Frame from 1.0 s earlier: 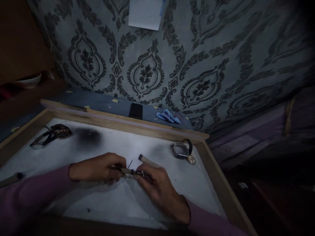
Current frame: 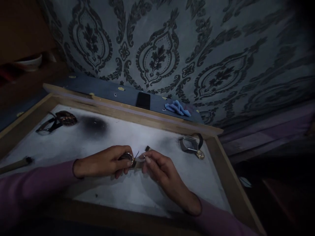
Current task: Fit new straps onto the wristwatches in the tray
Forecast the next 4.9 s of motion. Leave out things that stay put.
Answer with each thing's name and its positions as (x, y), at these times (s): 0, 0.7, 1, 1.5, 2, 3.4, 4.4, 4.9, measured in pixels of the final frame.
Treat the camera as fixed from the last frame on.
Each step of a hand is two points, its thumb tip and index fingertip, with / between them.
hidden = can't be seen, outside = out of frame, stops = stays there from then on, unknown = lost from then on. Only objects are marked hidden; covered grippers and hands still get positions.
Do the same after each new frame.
short beige strap with buckle: (139, 165) (138, 164) (137, 165) (137, 166) (138, 167) (138, 166) (138, 171) (138, 170)
right hand: (144, 157)/(140, 163) (140, 162)/(130, 160) (140, 163)/(130, 160) (141, 164)/(130, 162) (140, 164)/(131, 166) (140, 163)/(131, 162) (140, 167)/(140, 177) (141, 166)/(139, 175)

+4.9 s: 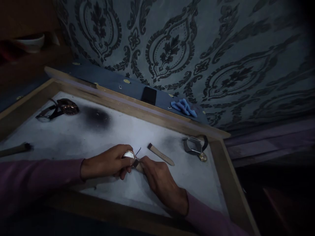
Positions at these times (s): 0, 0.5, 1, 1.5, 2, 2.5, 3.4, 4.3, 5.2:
round metal watch case: (128, 155) (124, 151) (114, 143) (113, 138) (117, 147) (114, 142) (133, 152) (138, 159) (134, 160)
short beige strap with buckle: (139, 167) (140, 162) (128, 143) (131, 143) stops
long beige strap with pointed tip: (160, 155) (160, 155) (160, 155) (160, 155) (160, 156) (159, 156) (158, 151) (154, 165) (155, 167)
thin metal spring bar tool: hidden hidden hidden hidden hidden hidden (162, 150) (159, 162) (158, 164)
left hand: (138, 160)/(132, 165) (134, 154)/(128, 159) (124, 145)/(117, 150) (122, 141)/(120, 139) (127, 154)/(121, 150) (129, 149)/(123, 150) (141, 162)/(143, 158) (147, 167)/(144, 166) (148, 163)/(141, 163)
right hand: (143, 163)/(140, 172) (142, 157)/(139, 163) (133, 144)/(129, 143) (141, 136)/(138, 142) (163, 150)/(163, 161) (164, 149)/(162, 157) (157, 152)/(158, 150) (152, 166)/(153, 163) (153, 168)/(153, 166)

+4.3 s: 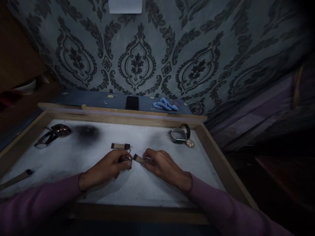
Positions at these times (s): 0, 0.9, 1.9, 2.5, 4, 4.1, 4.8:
long beige strap with pointed tip: (141, 161) (141, 161) (143, 171) (143, 171) (141, 170) stops
right hand: (143, 163)/(143, 161) (143, 165)/(143, 163) (136, 156)/(140, 163) (136, 155)/(136, 164) (133, 156)/(133, 167) stops

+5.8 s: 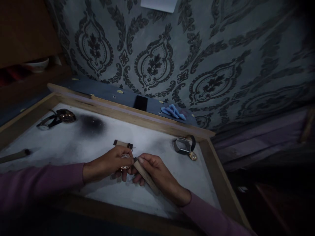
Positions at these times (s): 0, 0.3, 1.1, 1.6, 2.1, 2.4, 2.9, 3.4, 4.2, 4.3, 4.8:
round metal watch case: (125, 161) (125, 161) (126, 161) (128, 158) (129, 155) stops
long beige strap with pointed tip: (146, 175) (145, 175) (145, 173) (146, 170) (148, 167) (148, 167) (150, 166) (149, 167) (147, 167) stops
left hand: (136, 161)/(132, 163) (136, 162)/(132, 164) (136, 162)/(133, 164) (137, 163)/(134, 157) (138, 155)/(134, 157) (136, 153)/(134, 159) (138, 155)/(133, 156) (139, 156)/(136, 157) (137, 165)/(137, 165) stops
right hand: (137, 157)/(134, 167) (137, 157)/(134, 167) (136, 158)/(134, 168) (139, 157)/(137, 166) (142, 155)/(141, 165) (142, 155)/(141, 165) (145, 154)/(143, 163) (145, 155)/(143, 165) (143, 158)/(141, 167) stops

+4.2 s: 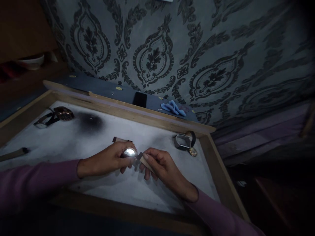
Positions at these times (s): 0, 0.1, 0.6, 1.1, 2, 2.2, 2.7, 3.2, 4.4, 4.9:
round metal watch case: (129, 153) (130, 153) (129, 154) (129, 153) (130, 153) (130, 152) (130, 152) (131, 149) (135, 147) (135, 148)
long beige strap with pointed tip: (146, 163) (146, 163) (146, 165) (144, 164) (146, 160) (146, 161) (146, 161) (155, 158) (151, 156) (150, 156)
left hand: (137, 162)/(137, 161) (138, 161)/(137, 161) (136, 163)/(135, 163) (137, 161)/(135, 163) (136, 161)/(138, 158) (136, 161)/(138, 158) (136, 161)/(138, 158) (140, 156)/(137, 153) (145, 157)/(141, 154) (143, 158)/(141, 157)
right hand: (142, 154)/(140, 163) (141, 155)/(140, 164) (140, 155)/(140, 166) (141, 156)/(138, 155) (144, 154)/(141, 152) (143, 154)/(140, 152) (144, 154)/(140, 153) (149, 144)/(147, 145) (150, 149)/(146, 149) (149, 150)/(144, 150)

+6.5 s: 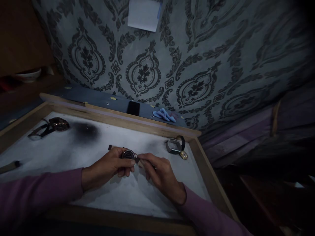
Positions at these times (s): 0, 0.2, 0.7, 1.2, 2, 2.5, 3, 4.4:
right hand: (143, 161)/(132, 158) (142, 161)/(132, 158) (142, 162)/(137, 158) (140, 159)/(138, 161) (139, 158)/(139, 166) (139, 157)/(139, 165) (139, 156)/(139, 164) (137, 157)/(137, 166)

